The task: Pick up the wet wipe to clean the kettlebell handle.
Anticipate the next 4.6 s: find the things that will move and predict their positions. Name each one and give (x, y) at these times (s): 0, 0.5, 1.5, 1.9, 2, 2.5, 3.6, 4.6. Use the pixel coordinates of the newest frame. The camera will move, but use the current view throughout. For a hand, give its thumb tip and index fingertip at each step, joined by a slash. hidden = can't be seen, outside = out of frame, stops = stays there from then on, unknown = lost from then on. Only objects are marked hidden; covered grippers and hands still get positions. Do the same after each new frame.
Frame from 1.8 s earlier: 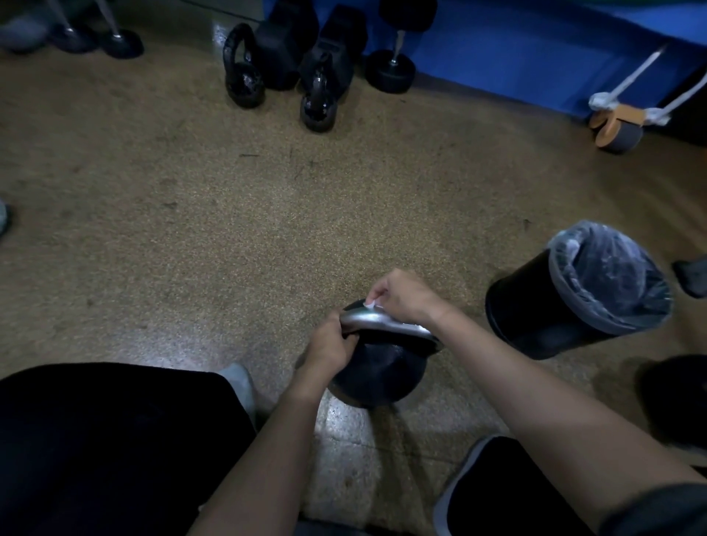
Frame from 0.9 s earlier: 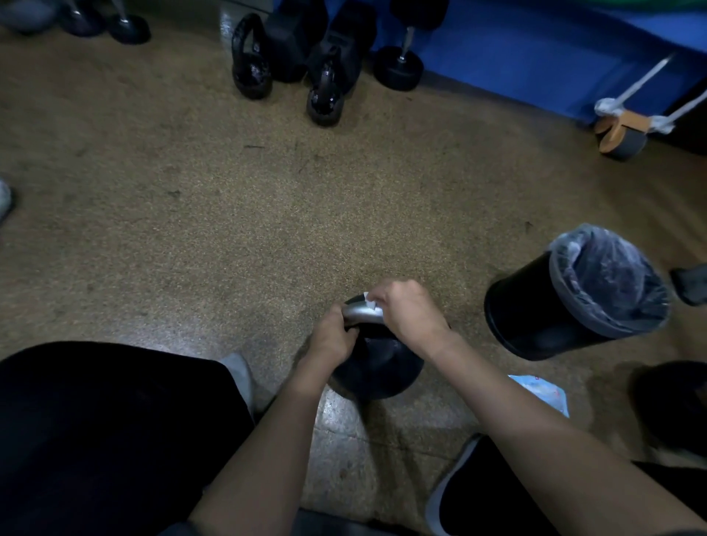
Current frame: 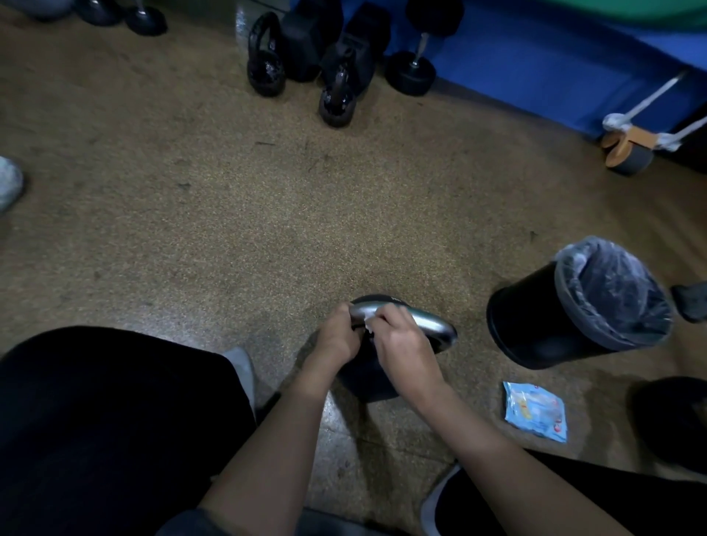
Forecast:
white wet wipe: (369, 322) (363, 319) (368, 300) (371, 299) (367, 299) (353, 308) (364, 299) (361, 300)
right hand: (375, 335)/(370, 331) (371, 344)/(366, 338) (382, 309)/(372, 312) (379, 300)/(366, 301) (374, 299)/(363, 301) (362, 303)/(354, 302) (369, 299)/(360, 300) (362, 304)/(357, 304)

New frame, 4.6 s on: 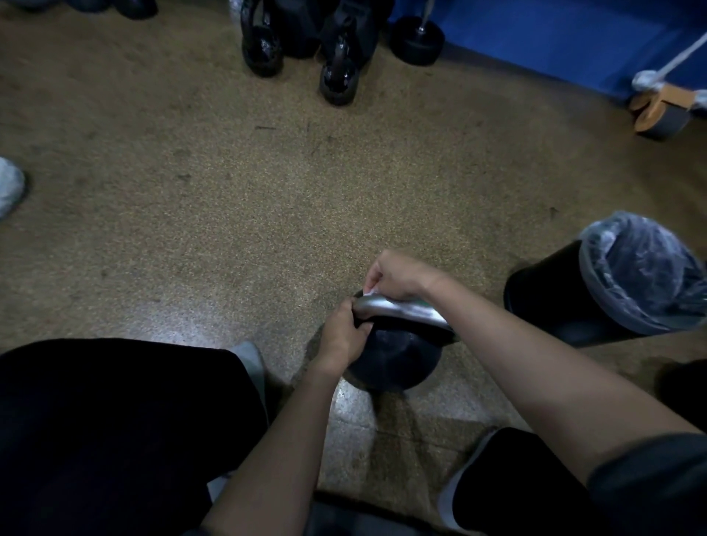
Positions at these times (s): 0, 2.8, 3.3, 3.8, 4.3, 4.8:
white wet wipe: (368, 292) hidden hidden hidden (354, 304) (354, 298)
left hand: (369, 323)/(360, 302) (357, 315)/(364, 312) (365, 319)/(367, 315) (359, 325)/(358, 313) (365, 326)/(359, 310) (367, 328)/(361, 306)

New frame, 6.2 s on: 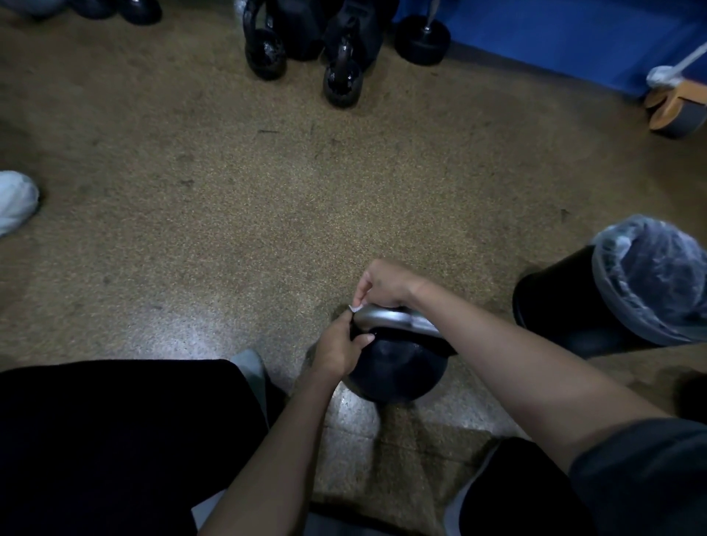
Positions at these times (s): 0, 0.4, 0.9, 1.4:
right hand: (364, 306)/(356, 306) (362, 308)/(355, 309) (361, 309)/(354, 309) (354, 319)/(347, 316)

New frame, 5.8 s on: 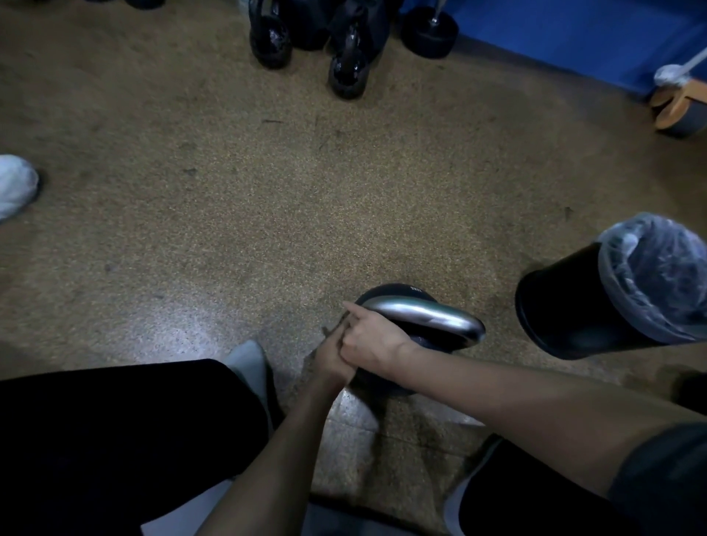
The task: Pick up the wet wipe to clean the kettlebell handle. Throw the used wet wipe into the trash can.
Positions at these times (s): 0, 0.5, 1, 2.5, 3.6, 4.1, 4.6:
white wet wipe: hidden hidden hidden (352, 306) (367, 296) (464, 248) outside

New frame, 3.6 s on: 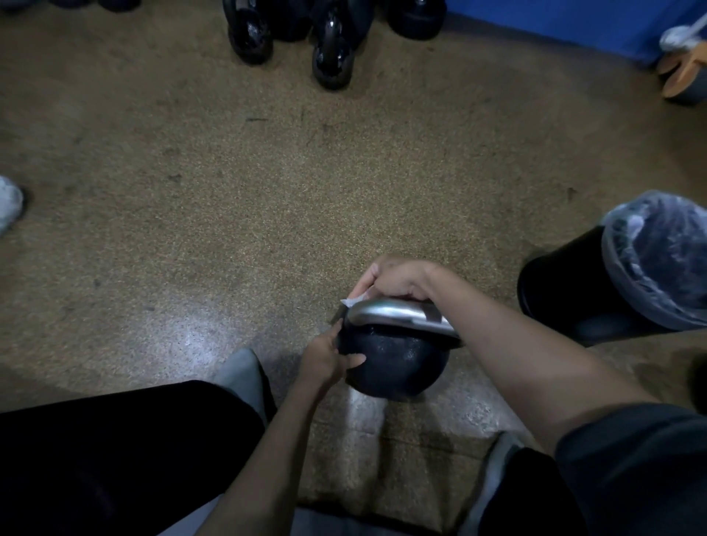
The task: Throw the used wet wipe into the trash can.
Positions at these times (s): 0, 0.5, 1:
white wet wipe: (355, 300) (451, 245) outside
left hand: (358, 364)/(352, 322) (400, 250)/(401, 230) (613, 239)/(618, 215)
right hand: (363, 303)/(350, 301) (459, 238)/(439, 233) outside

